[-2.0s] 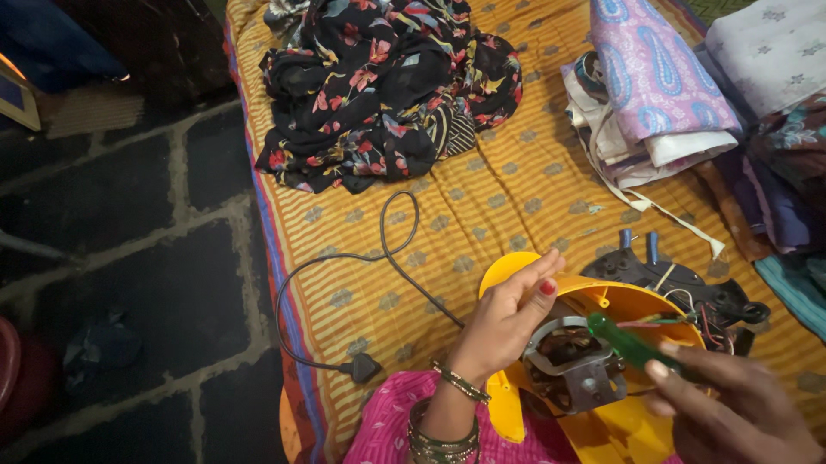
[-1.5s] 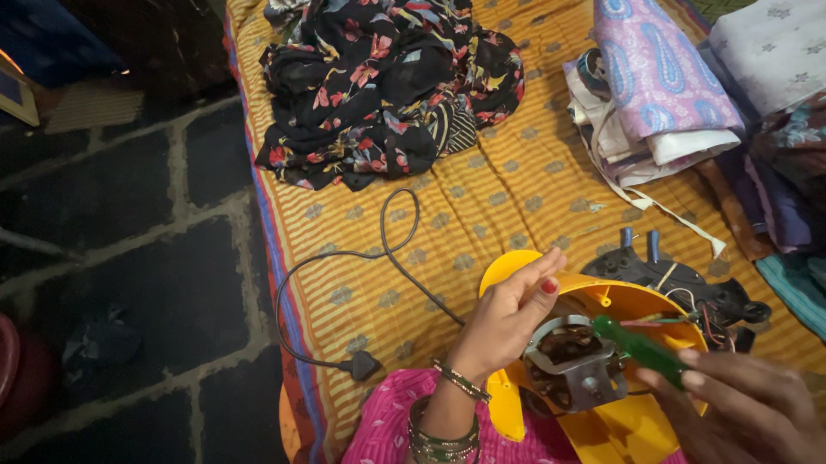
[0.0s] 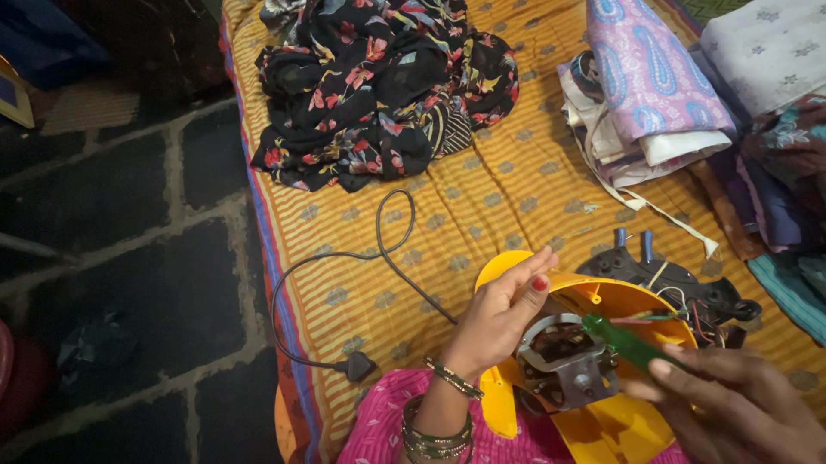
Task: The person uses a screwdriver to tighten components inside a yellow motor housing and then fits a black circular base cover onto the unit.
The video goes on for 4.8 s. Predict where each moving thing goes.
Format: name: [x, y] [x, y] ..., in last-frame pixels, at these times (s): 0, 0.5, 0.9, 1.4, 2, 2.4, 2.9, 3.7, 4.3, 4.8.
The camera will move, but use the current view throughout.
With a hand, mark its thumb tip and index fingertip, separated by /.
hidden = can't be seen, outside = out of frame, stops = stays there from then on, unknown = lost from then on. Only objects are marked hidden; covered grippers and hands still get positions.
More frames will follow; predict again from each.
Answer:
left hand: [544, 279]/[546, 250] [544, 278]/[544, 250] [542, 277]/[544, 250] [545, 279]/[545, 252] [544, 279]/[547, 250] [545, 280]/[545, 252] [545, 278]/[548, 255] [548, 281]/[551, 254] [555, 288]/[560, 265] [554, 289]/[560, 263]
right hand: [645, 389]/[656, 362] [628, 393]/[656, 371] [643, 390]/[648, 361] [618, 395]/[640, 358] [648, 386]/[643, 360] [635, 391]/[631, 354] [651, 361]/[669, 349] [638, 375]/[642, 355] [623, 390]/[643, 383] [628, 388]/[645, 346]

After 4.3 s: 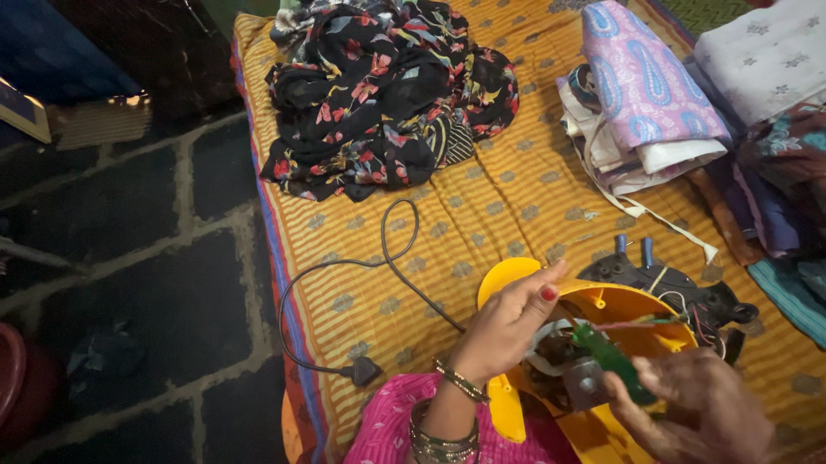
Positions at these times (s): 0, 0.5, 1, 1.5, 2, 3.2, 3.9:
green-handled screwdriver: [599, 348] [608, 344] [617, 345] [613, 342] [602, 336] stops
left hand: [551, 288]/[558, 267] [550, 289]/[558, 266] [565, 298]/[568, 268] [568, 299]/[569, 268] [556, 290]/[558, 263] stops
right hand: [622, 390]/[641, 383] [625, 386]/[639, 344] [633, 390]/[672, 353] [635, 386]/[669, 347] [650, 394]/[635, 363] [633, 371]/[638, 357] [626, 373]/[657, 344]

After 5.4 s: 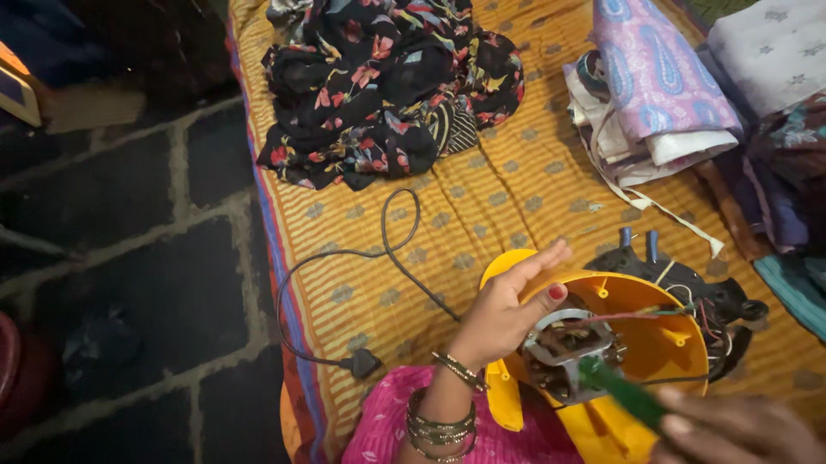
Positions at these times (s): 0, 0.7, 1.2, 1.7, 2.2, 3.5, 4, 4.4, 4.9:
green-handled screwdriver: [612, 384] [561, 392] [566, 392] [568, 386] [576, 389] [564, 393] [531, 397] [534, 402] [528, 403]
left hand: [566, 289]/[563, 243] [545, 277]/[496, 217] [550, 280]/[495, 214] [550, 281]/[499, 215] [552, 280]/[501, 217] [552, 280]/[506, 216] stops
right hand: [677, 431]/[668, 395] [574, 433]/[608, 397] [588, 432]/[626, 395] [598, 426]/[635, 404] [623, 433]/[623, 401] [584, 424]/[607, 416] outside/[556, 429] [569, 463]/[569, 442] outside/[539, 451]

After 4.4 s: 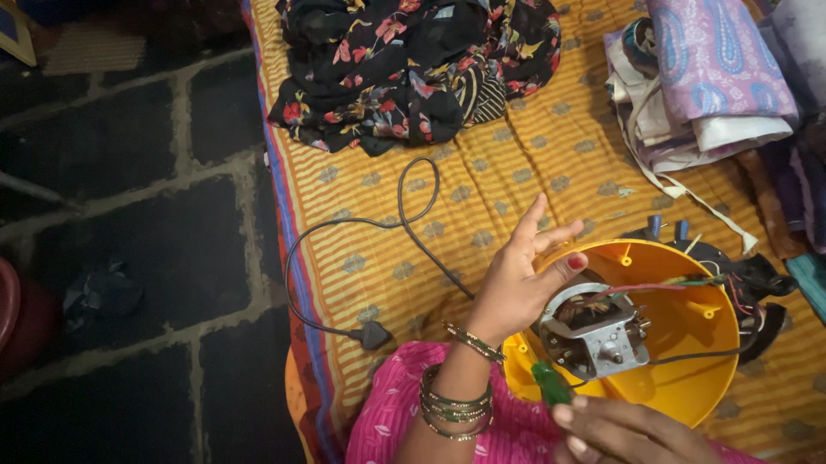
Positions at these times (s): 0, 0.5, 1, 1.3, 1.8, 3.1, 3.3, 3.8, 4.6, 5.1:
right hand: [584, 447]/[588, 426] [583, 457]/[557, 434] [573, 453]/[555, 440] [564, 436]/[559, 435] [580, 432]/[567, 422] [560, 452]/[562, 437] [565, 443]/[570, 426] [562, 448]/[577, 423] [558, 448]/[580, 418] [586, 447]/[576, 422]

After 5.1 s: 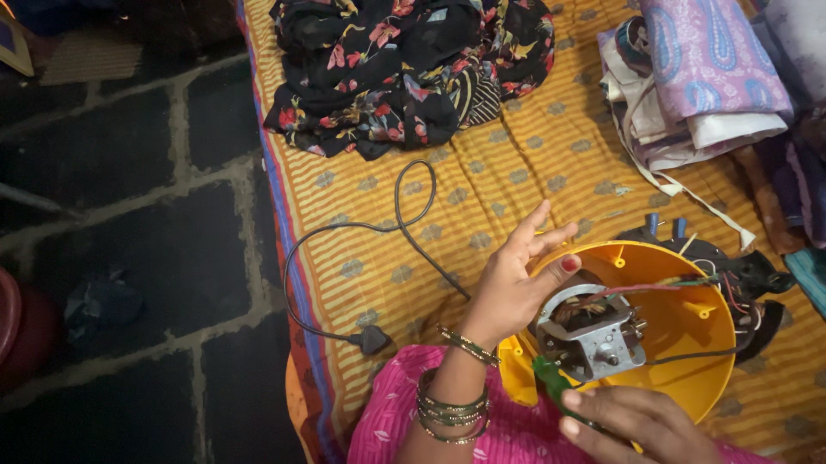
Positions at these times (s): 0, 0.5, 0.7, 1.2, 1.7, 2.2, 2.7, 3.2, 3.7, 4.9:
green-handled screwdriver: [555, 382] [557, 386] [557, 386] [545, 387] [543, 388] [549, 388] [549, 393] [546, 386] [557, 384] [533, 387]
right hand: [586, 447]/[574, 423] [586, 443]/[579, 415] [579, 453]/[573, 432] [576, 453]/[565, 432] outside/[553, 433] [593, 458]/[564, 426] [558, 441]/[571, 421] [585, 455]/[563, 424] [578, 436]/[587, 409] outside/[537, 439]

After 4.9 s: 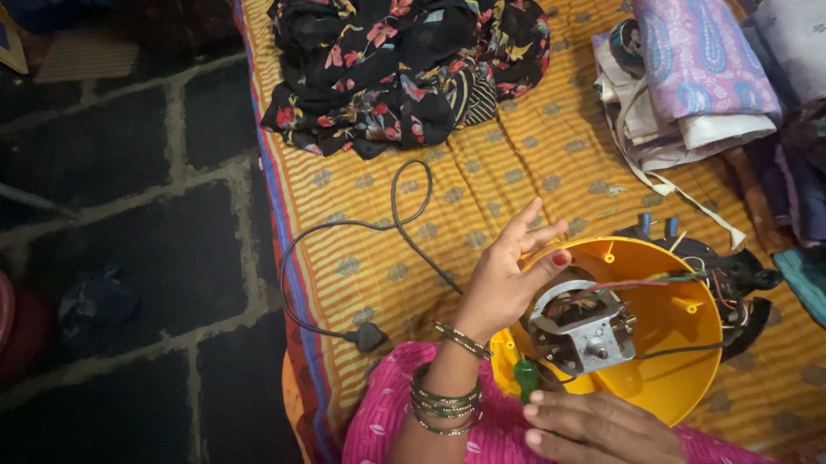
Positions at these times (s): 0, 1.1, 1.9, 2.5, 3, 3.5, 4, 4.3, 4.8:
green-handled screwdriver: [528, 380] [536, 384] [545, 384] [538, 376] [545, 381] [546, 384] outside [703, 435] [670, 419]
left hand: [566, 256]/[534, 199] [569, 259]/[539, 199] [570, 261]/[541, 200] [571, 260]/[540, 201] [571, 259]/[535, 200] [569, 260]/[535, 202] [553, 254]/[505, 191] stops
right hand: [558, 456]/[532, 430] [546, 432]/[555, 405] [560, 438]/[564, 408] [563, 444]/[548, 420] [582, 450]/[559, 423] [575, 448]/[560, 418] outside/[767, 459] outside outside/[705, 435]

